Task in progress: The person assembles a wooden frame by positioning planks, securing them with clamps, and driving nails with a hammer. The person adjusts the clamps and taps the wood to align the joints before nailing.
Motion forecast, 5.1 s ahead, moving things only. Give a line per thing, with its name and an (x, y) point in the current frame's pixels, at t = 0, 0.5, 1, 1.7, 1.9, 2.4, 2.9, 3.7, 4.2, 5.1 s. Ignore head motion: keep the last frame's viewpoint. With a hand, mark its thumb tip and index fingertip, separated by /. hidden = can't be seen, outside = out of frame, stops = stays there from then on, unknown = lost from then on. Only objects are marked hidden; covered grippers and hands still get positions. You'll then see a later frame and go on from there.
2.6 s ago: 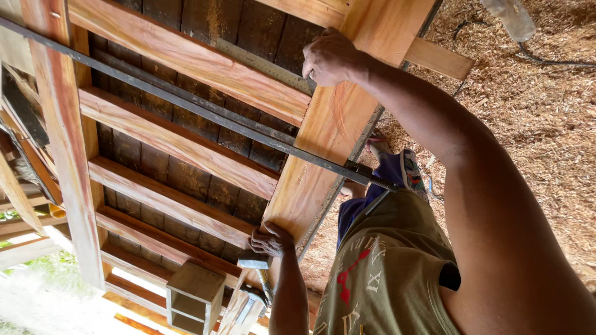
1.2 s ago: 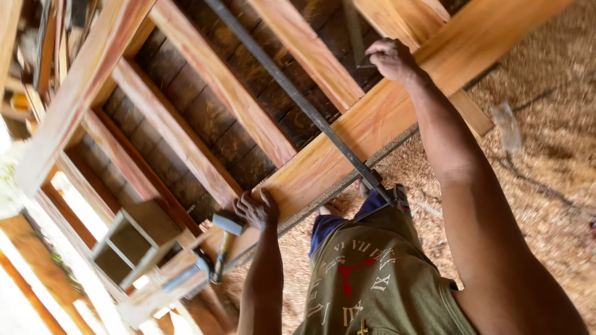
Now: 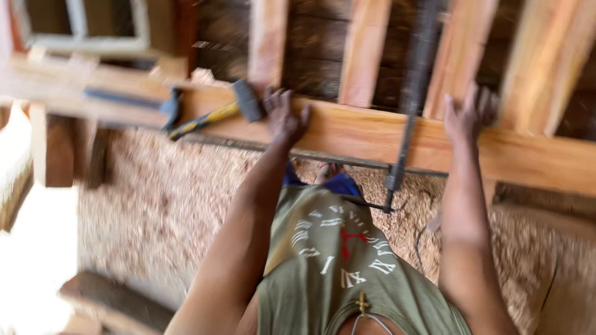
wooden nail box with divider: (93, 23) (93, 23) (93, 23) (93, 23) (93, 23) (93, 23) (93, 23) (93, 23) (93, 23) (151, 5)
small bunch of nails: hidden hidden hidden hidden hidden hidden (140, 49) (272, 118) (287, 131) (312, 151)
left hand: (307, 106)/(290, 91) (254, 93)/(242, 74) unknown
right hand: (446, 98)/(475, 81) (432, 167)/(456, 167) (394, 163)/(410, 156) (356, 168)/(366, 161) (348, 173)/(356, 167) (335, 163)/(344, 156) (313, 159)/(316, 159) (279, 122)/(274, 116) (308, 134)/(302, 128) (316, 154)/(318, 145)

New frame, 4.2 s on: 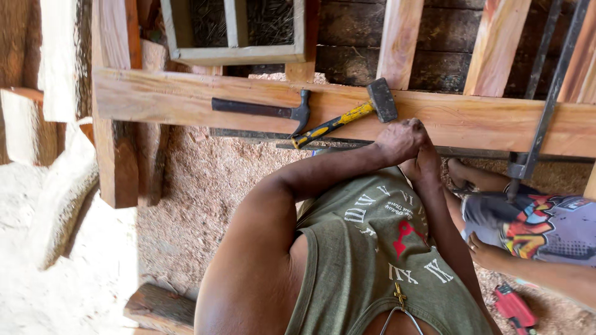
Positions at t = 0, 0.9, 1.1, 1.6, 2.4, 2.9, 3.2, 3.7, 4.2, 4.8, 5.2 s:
claw hammer with dark handle: (265, 110) (265, 110) (265, 110) (265, 110) (267, 119) (392, 132) (395, 139) (402, 131) (450, 121) (491, 120) (482, 118)
wooden nail box with divider: (237, 28) (278, 10) outside outside hidden hidden outside stops
small bunch of nails: (405, 128) (430, 147) (429, 148) (420, 154) (441, 138) (445, 161) (455, 143) (455, 125) (452, 124) (447, 135) (445, 142)
left hand: (414, 143)/(418, 132) (265, 21)/(253, 25) outside (416, 9)/outside (253, 120)/(254, 114) (372, 148)/(365, 139) (370, 150)/(364, 140) (367, 144)/(362, 133) (409, 131)/(404, 122) (455, 126)/(455, 110) (450, 124)/(446, 110)
right hand: (422, 129)/(414, 124) (435, 150)/(436, 141) (427, 154)/(431, 144) (425, 157)/(431, 147) (459, 129)/(458, 128) (455, 158)/(453, 157) (453, 132)/(454, 131) (457, 113)/(450, 118) (455, 114)/(448, 119) (445, 117)/(443, 122) (450, 116)/(456, 114)

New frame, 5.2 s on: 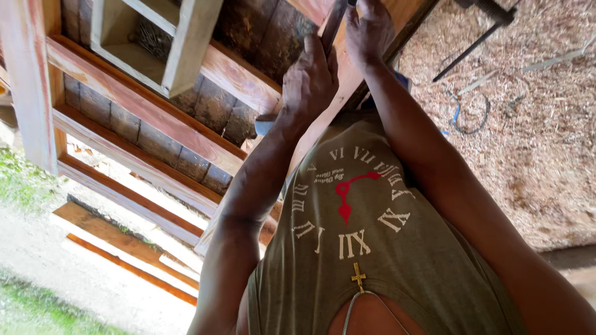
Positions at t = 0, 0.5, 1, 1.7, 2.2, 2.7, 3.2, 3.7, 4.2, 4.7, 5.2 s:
claw hammer with dark handle: (332, 26) (335, 38) (334, 42) (314, 37) (317, 56) (323, 67) (344, 23) (342, 115) (359, 135) (304, 149) (304, 114)
small bunch of nails: (385, 16) (393, 24) (415, 77) (409, 75) (415, 80) (405, 69) (433, 26) outside outside outside (321, 8)
left hand: (334, 45)/(317, 39) (336, 38)/(321, 35) (330, 46)/(313, 37) (310, 37)/(301, 38) (317, 54)/(300, 46) (332, 66)/(321, 67) (348, 50)/(337, 55) (369, 108)/(364, 116) (395, 117)/(395, 124) (365, 101)/(358, 105) (355, 63)/(355, 71)
right hand: outside (381, 19)/(380, 8) (421, 76)/(419, 62) (417, 75)/(414, 67) (419, 78)/(417, 72) (415, 68)/(415, 65) (436, 18)/(434, 20) outside outside outside (310, 11)/(309, 8)

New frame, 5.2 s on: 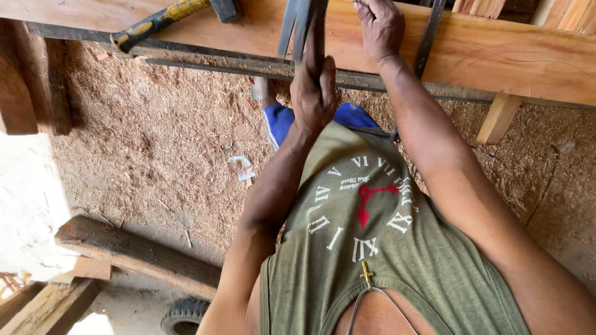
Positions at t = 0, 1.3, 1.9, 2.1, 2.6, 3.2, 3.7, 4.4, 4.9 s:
claw hammer with dark handle: (312, 33) (305, 12) (280, 3) (326, 36) (324, 30) (314, 50) (306, 70) (367, 12) outside
small bunch of nails: (359, 5) (379, 70) (385, 87) (388, 88) (382, 84) (389, 44) (390, 5) (389, 4) (385, 8)
left hand: (332, 64)/(324, 69) (316, 40)/(311, 50) (313, 41)/(307, 37) (333, 55)/(318, 52) (328, 56)/(317, 57) (308, 81)/(297, 78) (300, 100)/(287, 102) (356, 43)/(338, 45) (374, 16)/(355, 11)
right hand: outside (380, 75)/(379, 70) (386, 88)/(381, 82) (389, 89)/(387, 84) (380, 85)/(383, 82) (385, 36)/(385, 37) outside outside (382, 5)/outside

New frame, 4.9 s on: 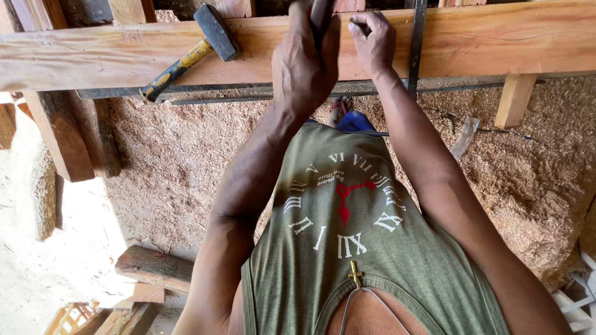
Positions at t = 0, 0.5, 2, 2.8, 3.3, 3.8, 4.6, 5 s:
claw hammer with dark handle: (320, 14) (315, 31) (322, 35) (309, 29) (299, 27) (286, 38) (247, 31) (311, 59)
left hand: (328, 39)/(313, 38) (324, 38)/(316, 41) (326, 63)/(315, 55) (311, 48)/(302, 55) (303, 44)/(293, 52) (299, 65)/(294, 73) (291, 26)/(276, 1) (312, 83)/(309, 92)
right hand: (351, 20)/(355, 12) (364, 45)/(371, 23) (352, 49)/(353, 27) (379, 36)/(421, 11) (380, 40)/(419, 11) (380, 38)/(420, 10) (381, 34)/(422, 8) (378, 40)/(418, 11)

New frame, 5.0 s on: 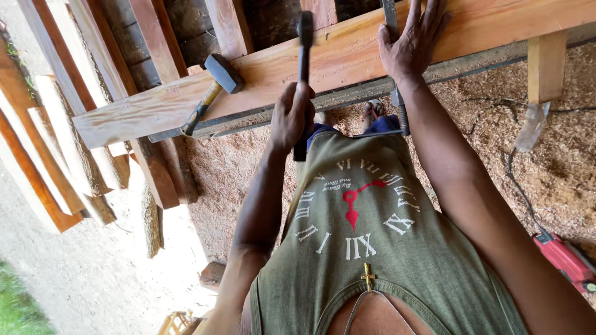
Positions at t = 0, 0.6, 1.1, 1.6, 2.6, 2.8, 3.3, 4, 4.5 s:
claw hammer with dark handle: (304, 65) (301, 35) (294, 61) (281, 72) (290, 56) (293, 58) (296, 57) (303, 88) (297, 76)
left hand: (308, 88)/(310, 98) (298, 66)/(292, 55) (293, 50)/(282, 44) (286, 70)/(275, 65) (292, 82)/(283, 79) (297, 82)/(287, 81) (299, 85)/(289, 85) (305, 88)/(297, 92) (303, 93)/(295, 94)
right hand: (386, 30)/outside (374, 35)/outside (368, 41)/(400, 1) (363, 48)/(394, 11) (366, 51)/(395, 17) (366, 49)/(395, 15) (368, 53)/(393, 12) (367, 49)/(396, 7) (365, 49)/(392, 11)

